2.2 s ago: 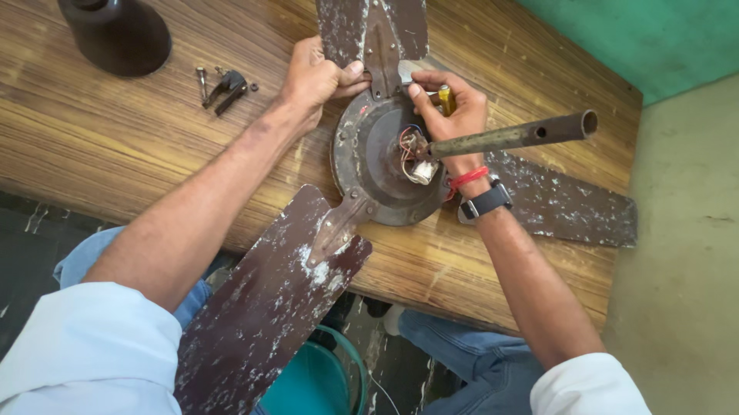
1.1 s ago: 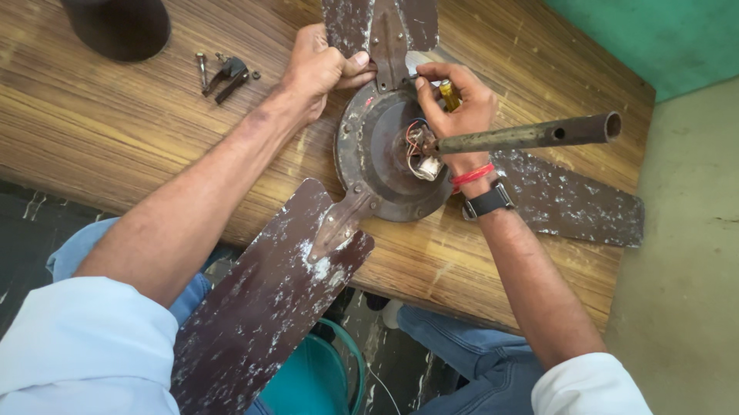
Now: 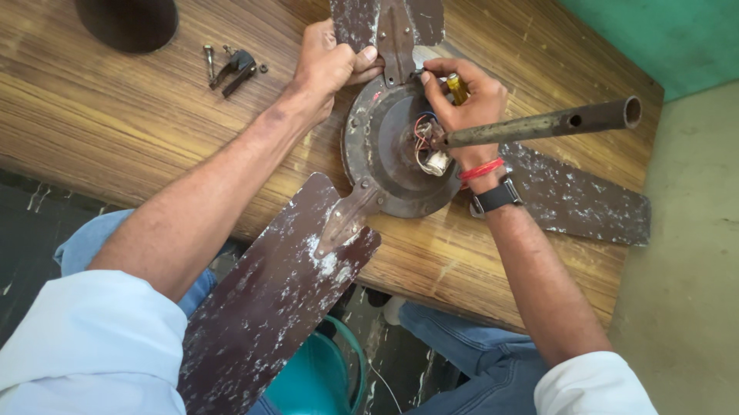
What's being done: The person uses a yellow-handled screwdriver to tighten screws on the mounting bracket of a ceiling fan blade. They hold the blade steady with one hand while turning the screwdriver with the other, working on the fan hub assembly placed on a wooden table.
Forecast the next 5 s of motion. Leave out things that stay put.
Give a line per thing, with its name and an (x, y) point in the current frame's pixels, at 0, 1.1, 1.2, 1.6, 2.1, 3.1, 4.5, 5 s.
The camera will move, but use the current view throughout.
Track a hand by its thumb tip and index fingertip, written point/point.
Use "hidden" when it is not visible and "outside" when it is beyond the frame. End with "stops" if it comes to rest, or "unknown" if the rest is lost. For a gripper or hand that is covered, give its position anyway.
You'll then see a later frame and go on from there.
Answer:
yellow-handled screwdriver: (457, 89) (455, 88) (454, 89) (451, 90) (452, 88) (451, 87) (484, 51) (480, 44)
right hand: (428, 72)/(429, 62) (424, 72)/(426, 63) (421, 71)/(423, 61) (421, 76)/(422, 65) (421, 76)/(426, 68) (420, 74)/(423, 66) (505, 31)/(515, 15) (486, 43)/(517, 5)

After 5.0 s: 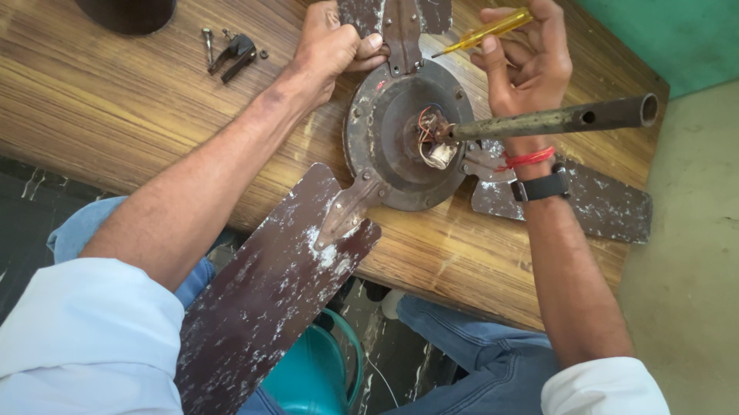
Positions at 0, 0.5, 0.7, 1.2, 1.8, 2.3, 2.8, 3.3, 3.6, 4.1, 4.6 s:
yellow-handled screwdriver: (483, 33) (471, 40) (467, 42) (467, 44) (464, 43) (462, 42) stops
left hand: (370, 38)/(378, 16) (369, 40)/(375, 14) (369, 39)/(376, 17) (370, 39)/(371, 6) (367, 40)/(372, 5) (370, 36)/(373, 10) (373, 35)/(370, 1) (371, 35)/(374, 9) stops
right hand: (490, 33)/outside (473, 43)/(511, 14) (469, 46)/(505, 18) (466, 45)/(503, 18) (481, 49)/(501, 11) (475, 46)/(504, 26) (474, 41)/(503, 18) (476, 40)/(501, 22) (480, 39)/(499, 23) (485, 35)/(499, 25) (490, 40)/(499, 31)

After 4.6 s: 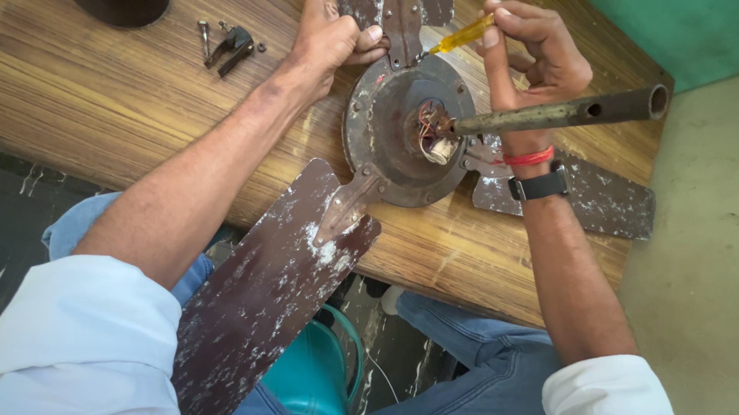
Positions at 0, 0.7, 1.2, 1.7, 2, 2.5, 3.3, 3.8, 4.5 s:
left hand: (373, 30)/(373, 1) (373, 30)/(375, 9) (373, 31)/(375, 5) (373, 29)/(375, 6) (373, 30)/(374, 5) (372, 31)/(373, 10) (374, 32)/(377, 17) (374, 32)/(375, 12) (375, 34)/(379, 21)
right hand: (493, 33)/(502, 24) (487, 22)/(499, 18) (489, 22)/(501, 21) (491, 18)/(503, 19) (491, 32)/(504, 28) (485, 29)/(502, 25) (484, 25)/(505, 23) (484, 37)/(507, 27) (478, 29)/(504, 24)

